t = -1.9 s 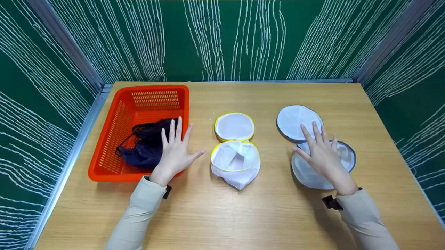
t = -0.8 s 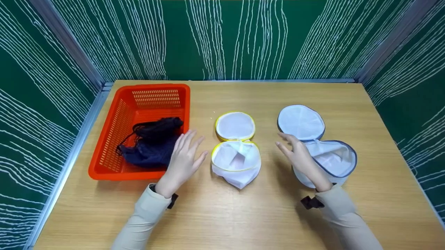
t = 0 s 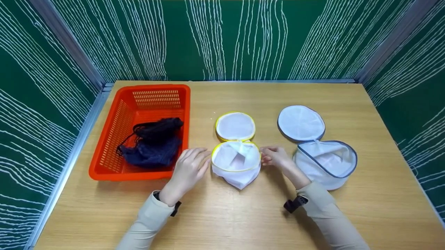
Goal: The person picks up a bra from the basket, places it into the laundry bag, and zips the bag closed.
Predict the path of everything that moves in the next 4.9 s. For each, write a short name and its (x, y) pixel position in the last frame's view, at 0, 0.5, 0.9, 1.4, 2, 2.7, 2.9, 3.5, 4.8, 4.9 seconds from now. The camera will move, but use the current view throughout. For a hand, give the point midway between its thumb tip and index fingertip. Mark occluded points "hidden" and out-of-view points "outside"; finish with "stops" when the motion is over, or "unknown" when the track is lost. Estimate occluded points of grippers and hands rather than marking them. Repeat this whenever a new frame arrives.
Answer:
black bra: (159, 128) (159, 128) (159, 128) (159, 128) (159, 128) (174, 125) (174, 125) (172, 126) (162, 120) (162, 117)
left hand: (219, 155) (220, 163) (217, 167) (206, 161) (188, 129) (181, 122) (181, 123) (175, 131) (162, 118) (162, 116)

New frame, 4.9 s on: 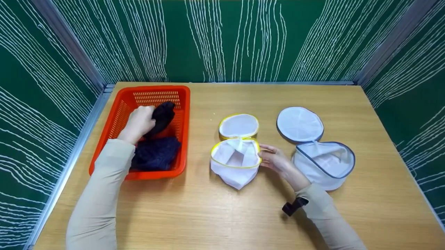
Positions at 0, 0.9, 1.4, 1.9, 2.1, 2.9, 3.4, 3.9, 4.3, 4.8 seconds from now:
black bra: (162, 117) (164, 100) (175, 90) (196, 91) (205, 90) (229, 104) (232, 120) (230, 130) (229, 137) (230, 148)
white mesh laundry bag with yellow zipper: (236, 159) (236, 159) (236, 159) (237, 159) (237, 159) (237, 161) (237, 163) (237, 167) (238, 171) (240, 175)
left hand: (162, 117) (162, 102) (172, 97) (191, 101) (200, 103) (228, 118) (233, 129) (230, 136) (230, 142) (233, 151)

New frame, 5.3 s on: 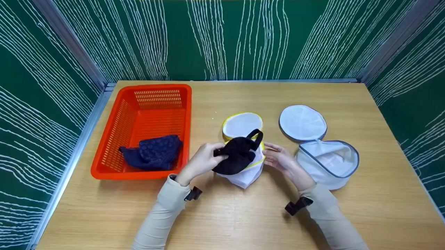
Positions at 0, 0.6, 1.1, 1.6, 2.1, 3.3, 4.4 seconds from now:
black bra: (236, 155) (243, 158) (248, 155) (242, 153) (243, 155) (243, 157) (242, 160)
white mesh laundry bag with yellow zipper: (245, 176) (248, 174) (247, 166) (246, 163) (245, 163) (244, 165) (240, 163)
left hand: (238, 153) (246, 156) (247, 159) (247, 155) (247, 161) (251, 165) (229, 148)

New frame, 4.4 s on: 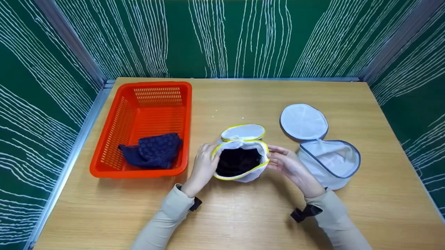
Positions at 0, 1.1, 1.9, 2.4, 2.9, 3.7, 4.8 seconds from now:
left hand: (230, 147) (224, 148) (225, 145) (226, 141) (229, 128) (234, 130) (230, 125)
right hand: (276, 150) (284, 146) (285, 147) (285, 144) (282, 138) (275, 134) (274, 126)

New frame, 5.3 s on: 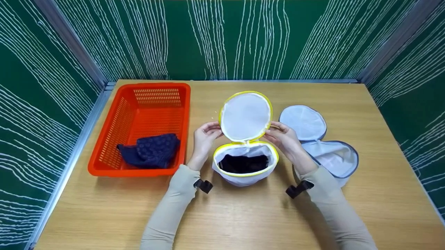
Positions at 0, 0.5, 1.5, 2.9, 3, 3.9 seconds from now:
white mesh laundry bag with yellow zipper: (245, 161) (245, 161) (246, 163) (247, 171) (247, 172) (246, 176)
left hand: (230, 126) (231, 133) (229, 142) (241, 150) (242, 151) (243, 154)
right hand: (277, 126) (280, 131) (277, 138) (259, 143) (258, 146) (257, 156)

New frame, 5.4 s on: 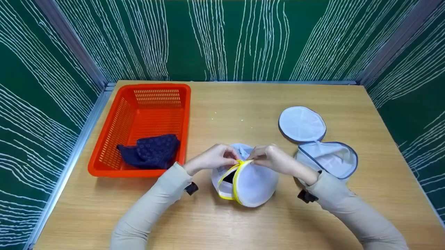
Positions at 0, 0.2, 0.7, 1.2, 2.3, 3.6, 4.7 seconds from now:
left hand: (247, 162) (247, 161) (242, 161) (238, 164) (236, 161) (240, 159) (229, 168)
right hand: (258, 162) (259, 161) (262, 156) (266, 152) (263, 147) (252, 156) (264, 148)

